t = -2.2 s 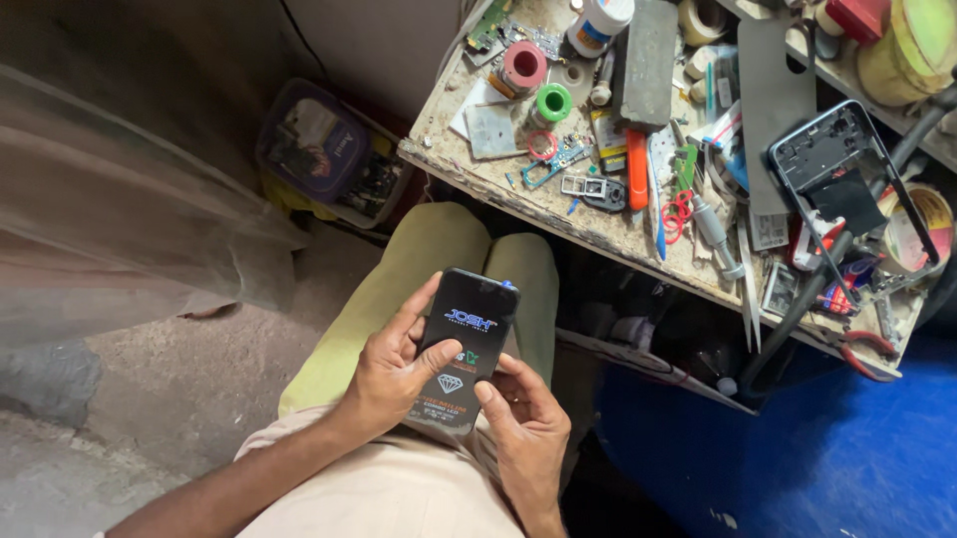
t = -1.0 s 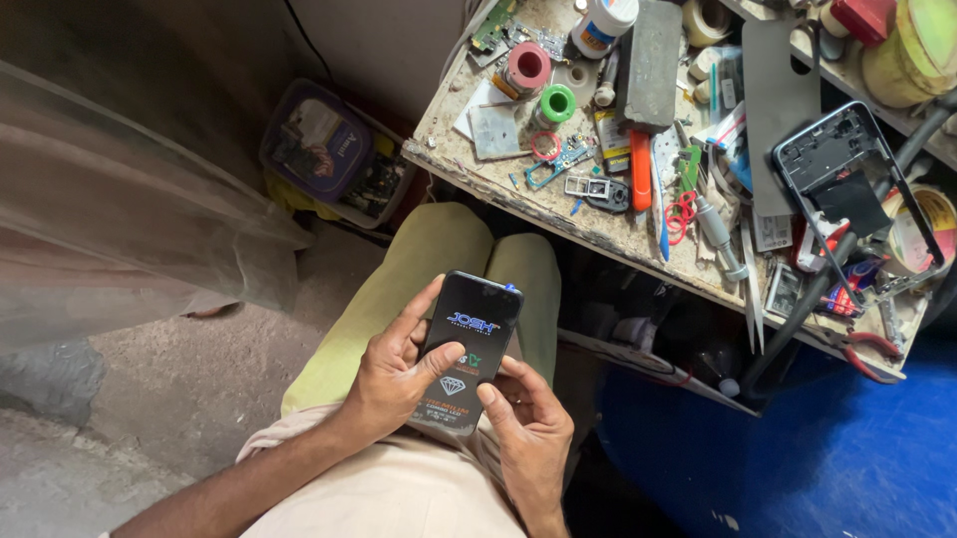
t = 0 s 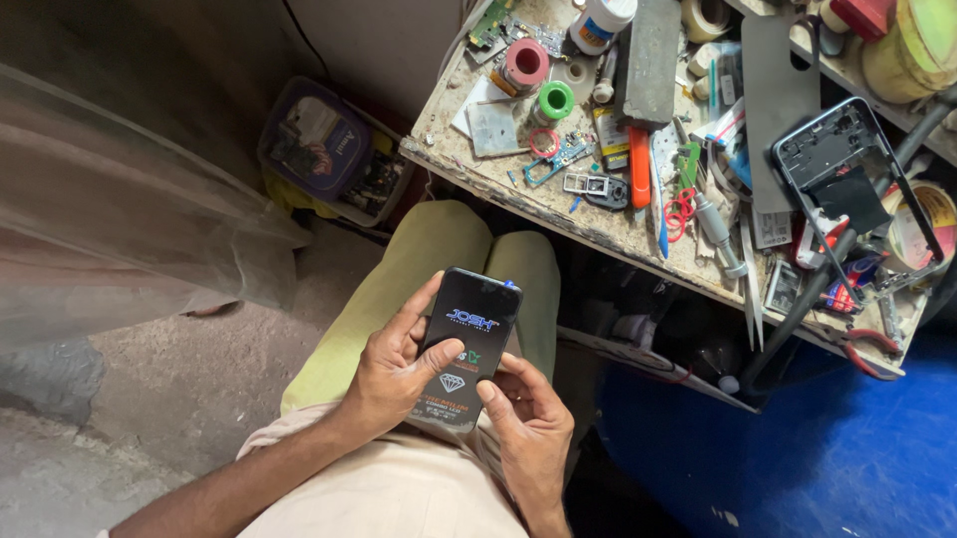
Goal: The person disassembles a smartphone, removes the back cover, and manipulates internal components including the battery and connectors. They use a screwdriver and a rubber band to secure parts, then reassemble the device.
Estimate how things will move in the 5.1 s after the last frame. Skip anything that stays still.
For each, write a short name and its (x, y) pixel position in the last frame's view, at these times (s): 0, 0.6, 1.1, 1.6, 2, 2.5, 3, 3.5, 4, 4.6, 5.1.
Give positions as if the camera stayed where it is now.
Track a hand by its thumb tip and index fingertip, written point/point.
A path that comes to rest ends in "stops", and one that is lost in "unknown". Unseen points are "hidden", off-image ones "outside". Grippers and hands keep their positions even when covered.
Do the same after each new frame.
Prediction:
black smartphone: (462, 351) (462, 350) (462, 351) (470, 353) (447, 334) (412, 355) (418, 389) (423, 406) (456, 401) (449, 399) (447, 406)
silver SIM card tray: (585, 184) (585, 184) (585, 184) (585, 184) (585, 184) (585, 184) (598, 184) (606, 190) (482, 385) (456, 391) (460, 394)
left hand: (456, 349)/(440, 277) (456, 349)/(440, 275) (456, 348)/(440, 278) (450, 332)/(452, 280) (467, 342)/(487, 299) (425, 350)/(462, 334) (421, 352)/(454, 332) (436, 385)/(454, 357) (430, 421)/(457, 391) (415, 419)/(445, 390) (416, 410)/(436, 400)
right hand: (483, 392)/(499, 354) (482, 390)/(498, 353) (484, 388)/(502, 349) (488, 384)/(491, 354) (436, 401)/(452, 367) (609, 344)/(609, 333) (606, 195)/(609, 170) (613, 215)/(616, 201) (502, 381)/(510, 365) (473, 395)/(477, 386) (473, 401)/(481, 389)

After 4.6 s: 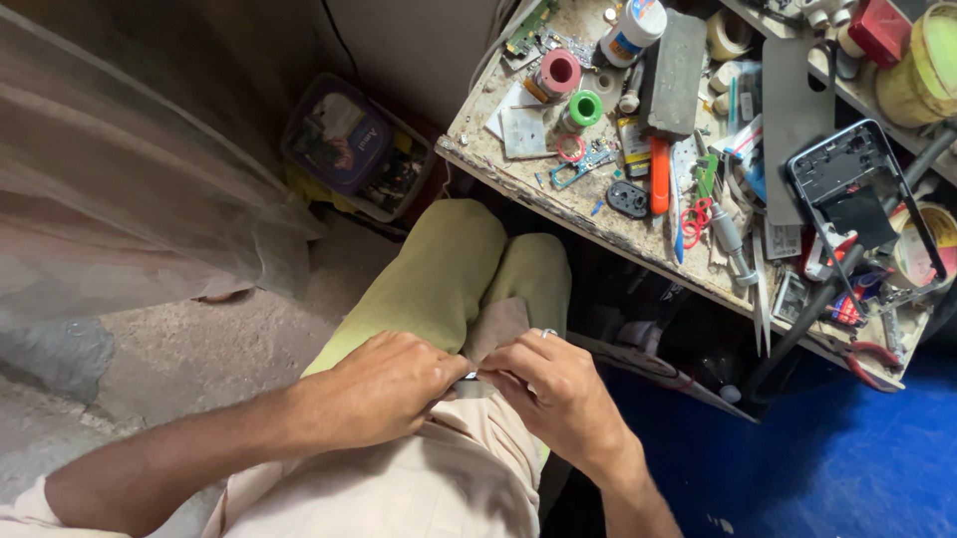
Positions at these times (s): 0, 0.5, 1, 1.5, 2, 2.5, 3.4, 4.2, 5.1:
black smartphone: (461, 384) (457, 392) (461, 394) (470, 389) (470, 370) (426, 348) (430, 349) (498, 339) (470, 351)
red rubber band: (698, 214) (698, 214) (698, 214) (698, 214) (698, 214) (708, 218) (721, 232) (526, 325) (503, 342)
left hand: (425, 401)/(457, 375) (425, 394)/(445, 386) (440, 395)/(456, 388) (458, 395)/(466, 377) (474, 344)/(490, 333) (426, 318)/(444, 307) (431, 323)/(447, 308) (520, 335)/(521, 328) (496, 346)/(497, 337)
right hand: (486, 380)/(491, 371) (483, 389)/(492, 377) (490, 399)/(490, 384) (495, 401)/(503, 362) (561, 356)/(566, 335) (694, 235)/(701, 230) (730, 239)/(741, 234) (528, 337)/(534, 338) (509, 358)/(512, 353)

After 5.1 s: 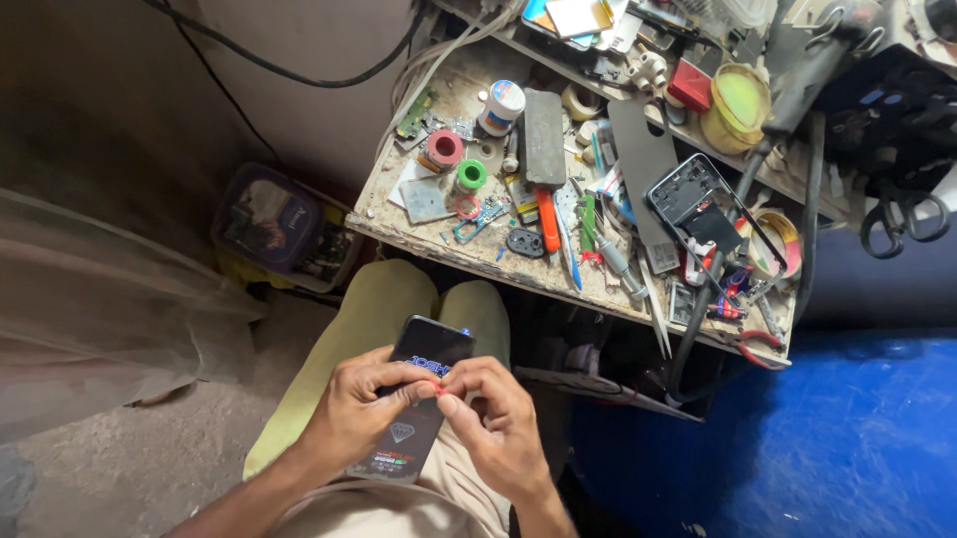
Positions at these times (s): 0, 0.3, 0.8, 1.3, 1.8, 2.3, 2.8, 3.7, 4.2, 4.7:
black smartphone: (410, 403) (418, 410) (410, 413) (411, 393) (414, 396) (419, 410) (424, 396) (429, 411) (427, 427) (406, 431)
red rubber band: (591, 257) (591, 257) (596, 252) (510, 337) (462, 385) (461, 412) (468, 395) (529, 384) (458, 409) (431, 413)
left hand: (433, 393)/(435, 384) (436, 403)/(440, 398) (428, 405)/(439, 389) (430, 388)/(437, 370) (432, 384)/(434, 385) (435, 406)/(443, 396) (430, 396)/(434, 351) (435, 369)/(434, 358) (432, 412)/(430, 395) (420, 404)/(423, 402)
right hand: (446, 403)/(448, 397) (466, 409)/(450, 412) (596, 261)/(606, 254) (517, 351)/(522, 347) (476, 392)/(459, 394) (471, 417)/(440, 403) (455, 420)/(451, 386) (518, 389)/(508, 364) (441, 421)/(458, 399) (414, 435)/(425, 433)

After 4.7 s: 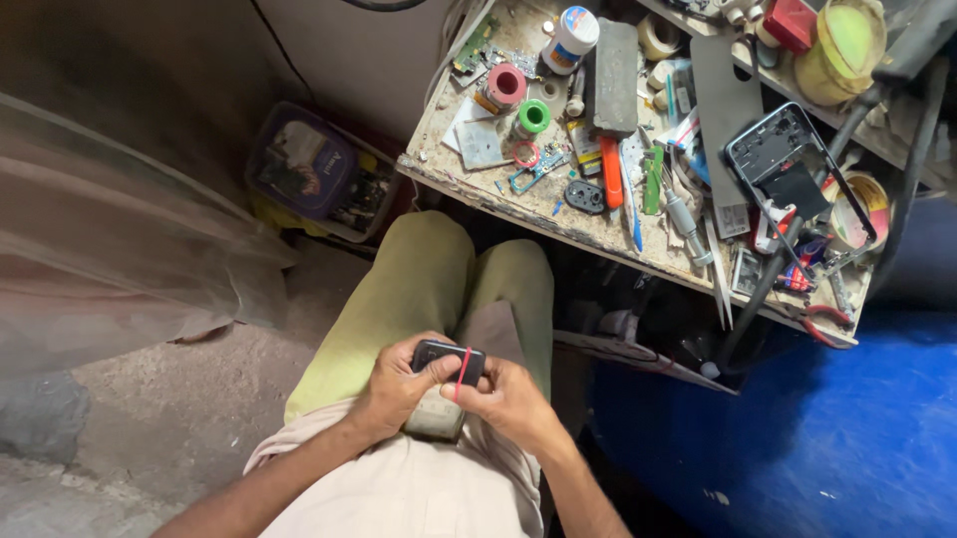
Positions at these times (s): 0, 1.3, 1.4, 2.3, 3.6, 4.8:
black smartphone: (441, 387) (452, 304) (451, 304) (424, 308) (435, 320) (461, 318)
red rubber band: (462, 371) (462, 296) (462, 296) (429, 301) (447, 322) (472, 319)
gray precision screwdriver: (685, 226) (685, 226) (685, 226) (665, 236) (670, 286) (530, 327)
left hand: (457, 360)/(459, 359) (431, 241)/(441, 229) (433, 238)/(442, 228) (390, 233)/(474, 252) (429, 300)/(452, 275) (470, 296)/(477, 292)
right hand: (449, 391)/(459, 389) (483, 380)/(469, 375) (485, 383)/(472, 377) (673, 252)/(691, 241) (670, 276)/(679, 259) (536, 322)/(529, 309)

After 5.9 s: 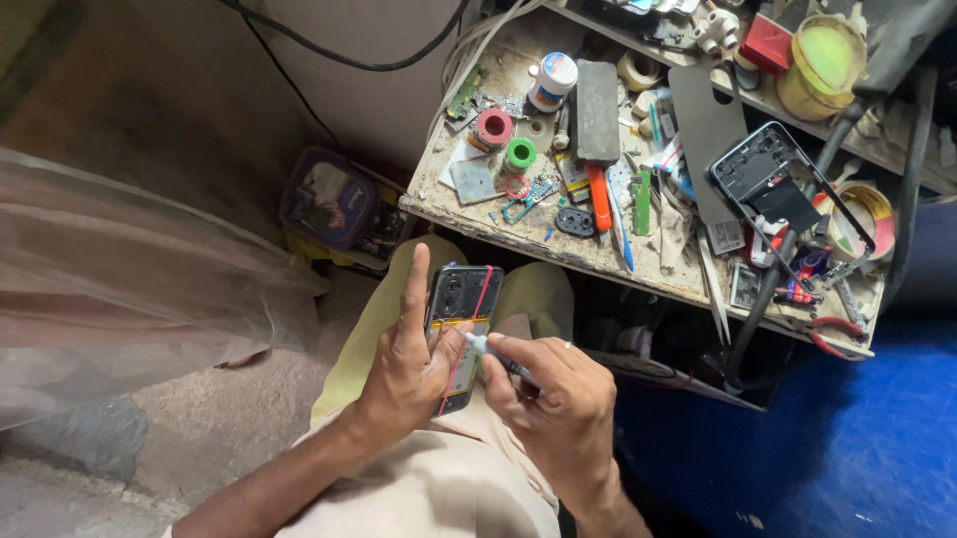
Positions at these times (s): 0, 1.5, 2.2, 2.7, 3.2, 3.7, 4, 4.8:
black smartphone: (456, 338) (452, 308) (455, 302) (454, 298) (441, 333) (433, 347) (468, 325) (501, 278)
red rubber band: (477, 306) (476, 285) (473, 285) (469, 282) (447, 331) (441, 350) (479, 327) (512, 281)
gray precision screwdriver: (501, 357) (479, 356) (474, 349) (483, 351) (597, 289) (630, 248) (623, 283) (579, 292)
left hand: (459, 333)/(412, 249) (445, 340)/(423, 276) (448, 336)/(426, 276) (445, 331)/(424, 276) (445, 326)/(426, 254) (441, 339)/(457, 309) (478, 305)/(492, 283) (513, 261)/(525, 252)
right hand: (486, 365)/(497, 343) (466, 356)/(476, 338) (466, 355)/(479, 326) (466, 348)/(477, 312) (575, 292)/(594, 281) (607, 236)/(624, 226) (604, 279)/(614, 264) (562, 300)/(575, 281)

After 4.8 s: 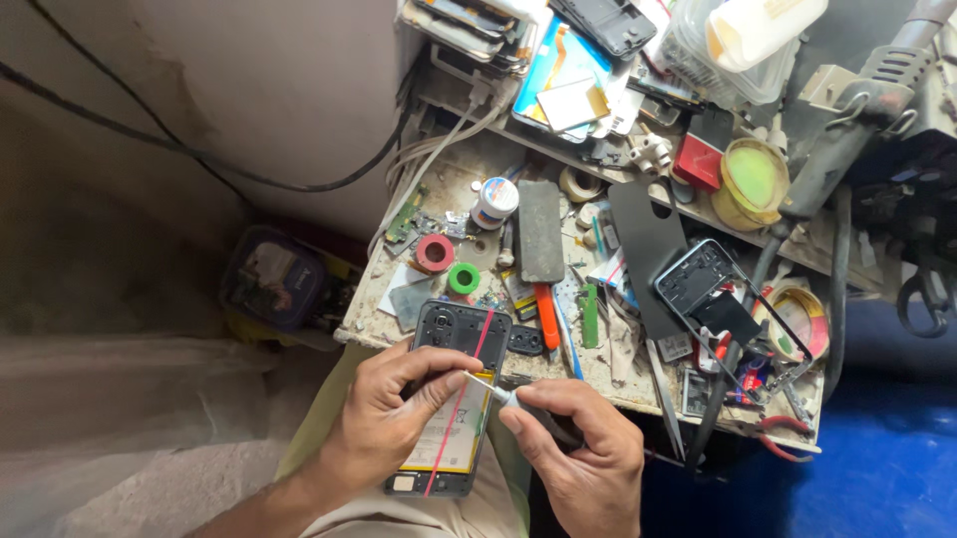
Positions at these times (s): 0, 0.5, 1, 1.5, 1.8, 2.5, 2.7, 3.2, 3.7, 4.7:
black smartphone: (447, 399) (452, 396) (450, 399) (450, 402) (451, 402) (451, 412) (449, 411) (465, 391) (441, 397) (423, 412)
red rubber band: (459, 402) (461, 401) (460, 404) (460, 408) (461, 408) (458, 412) (458, 412) (482, 369) (457, 380) (435, 399)
gray precision screwdriver: (529, 409) (538, 410) (537, 412) (538, 414) (538, 415) (529, 424) (521, 428) (514, 433) (480, 456) (460, 466)
left hand: (459, 380)/(472, 368) (463, 378)/(474, 367) (465, 379)/(474, 370) (465, 380)/(474, 373) (467, 381)/(476, 374) (467, 395)/(454, 314) (461, 398)/(437, 307) (463, 411)/(451, 341) (431, 434)/(422, 375) (414, 445)/(395, 394)
right hand: (512, 420)/(525, 397) (517, 415)/(531, 394) (518, 415)/(532, 397) (518, 420)/(528, 396) (517, 419)/(530, 397) (510, 423)/(528, 408) (502, 427)/(518, 410) (491, 439)/(522, 396) (459, 465)/(486, 433) (439, 479)/(461, 420)

